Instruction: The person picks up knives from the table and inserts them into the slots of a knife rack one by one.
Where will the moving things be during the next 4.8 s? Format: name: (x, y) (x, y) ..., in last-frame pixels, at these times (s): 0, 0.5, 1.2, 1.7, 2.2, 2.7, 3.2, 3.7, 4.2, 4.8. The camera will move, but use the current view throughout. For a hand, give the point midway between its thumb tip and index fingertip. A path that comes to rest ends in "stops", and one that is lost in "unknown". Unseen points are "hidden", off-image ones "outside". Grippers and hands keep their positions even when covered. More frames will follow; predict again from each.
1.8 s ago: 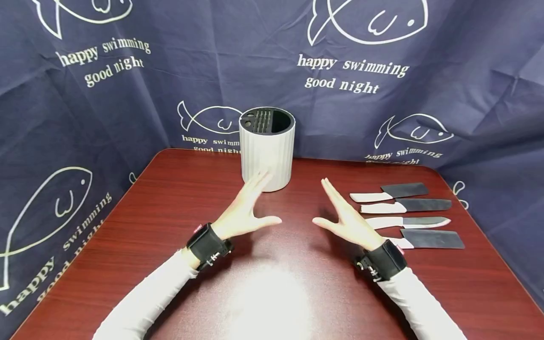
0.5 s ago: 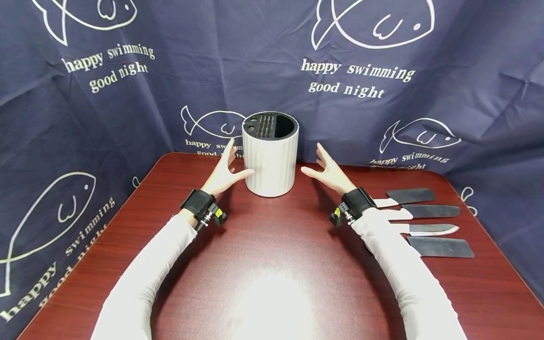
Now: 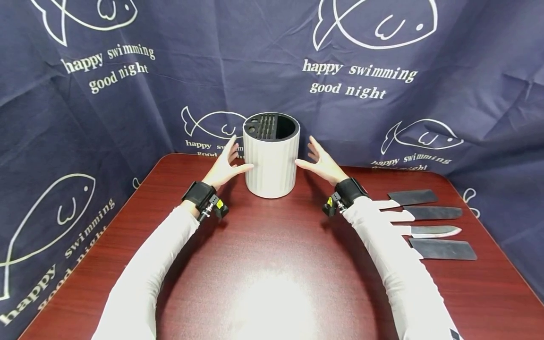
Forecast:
white cylindrical knife rack: (271, 155) (271, 155) (271, 155) (270, 155) (272, 156) (278, 161) (288, 168) (296, 176) (302, 185) (308, 193)
left hand: (239, 149) (242, 149) (246, 149) (246, 149) (248, 150) (254, 155) (262, 164) (270, 172) (276, 182) (280, 191)
right hand: (302, 147) (294, 147) (288, 145) (289, 146) (290, 147) (297, 153) (307, 161) (317, 171) (324, 181) (331, 190)

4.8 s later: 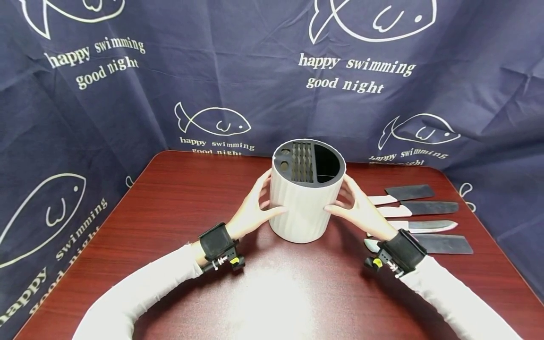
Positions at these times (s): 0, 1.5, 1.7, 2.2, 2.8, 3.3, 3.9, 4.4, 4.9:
right hand: (329, 188) (337, 190) (337, 192) (357, 193) (374, 195) (373, 199) (370, 202) stops

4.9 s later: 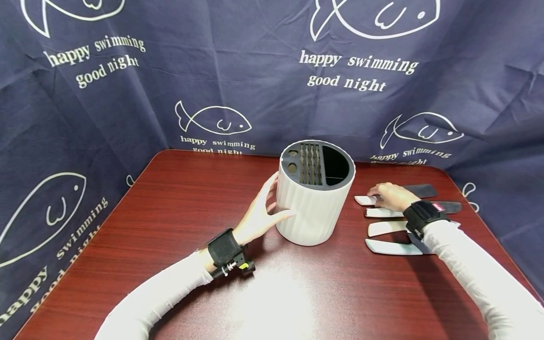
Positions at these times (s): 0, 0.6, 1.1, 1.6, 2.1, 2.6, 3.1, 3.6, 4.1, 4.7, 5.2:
small black cleaver with white handle: (389, 196) (390, 195) (393, 189) (408, 178) (424, 168) (449, 167) (455, 166) (458, 163) (457, 158) (456, 153) (436, 145)
right hand: (372, 203) (371, 201) (378, 189) (391, 174) (416, 160) (459, 150) (490, 151) (510, 156) unknown

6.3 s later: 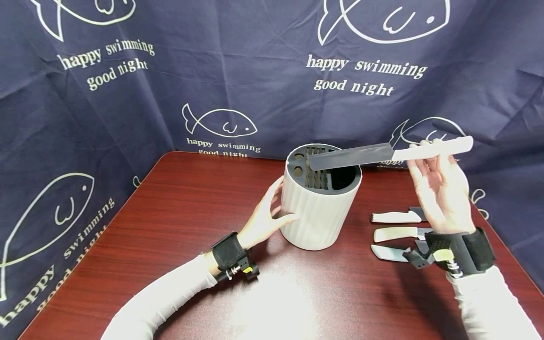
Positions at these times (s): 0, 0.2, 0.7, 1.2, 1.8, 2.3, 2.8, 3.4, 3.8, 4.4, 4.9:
small black cleaver with white handle: (394, 154) (395, 151) (394, 135) (391, 129) (381, 121) (373, 119) (345, 130) (321, 151) (318, 151) (316, 151) (312, 149)
right hand: (441, 147) (442, 140) (447, 113) (442, 102) (428, 88) (415, 82) (370, 99) (325, 136) (320, 136) (318, 132) (348, 127)

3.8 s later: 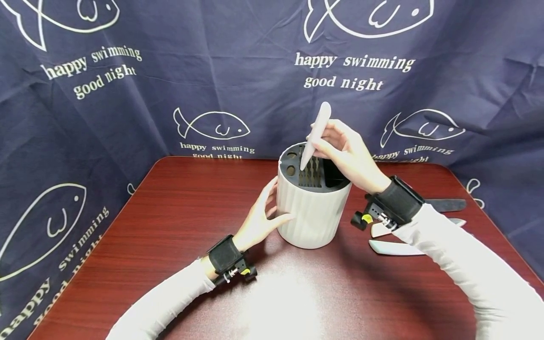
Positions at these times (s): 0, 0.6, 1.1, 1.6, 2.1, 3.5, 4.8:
right hand: (309, 135) (308, 131) (337, 124) (363, 136) (373, 154) (380, 202) (385, 214)

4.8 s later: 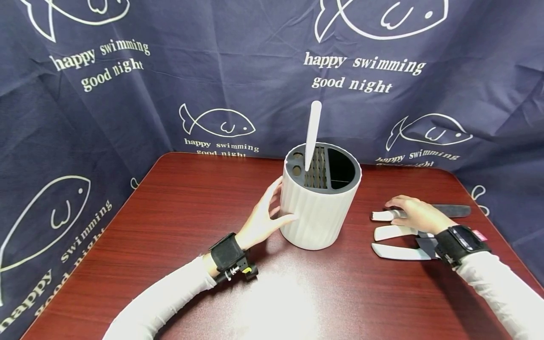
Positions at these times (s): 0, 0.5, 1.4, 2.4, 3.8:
long black-bladed knife with white handle: (416, 213) (418, 213) (419, 213) (424, 200) (460, 186)
right hand: (389, 218) (392, 219) (393, 218) (408, 199) (462, 172)

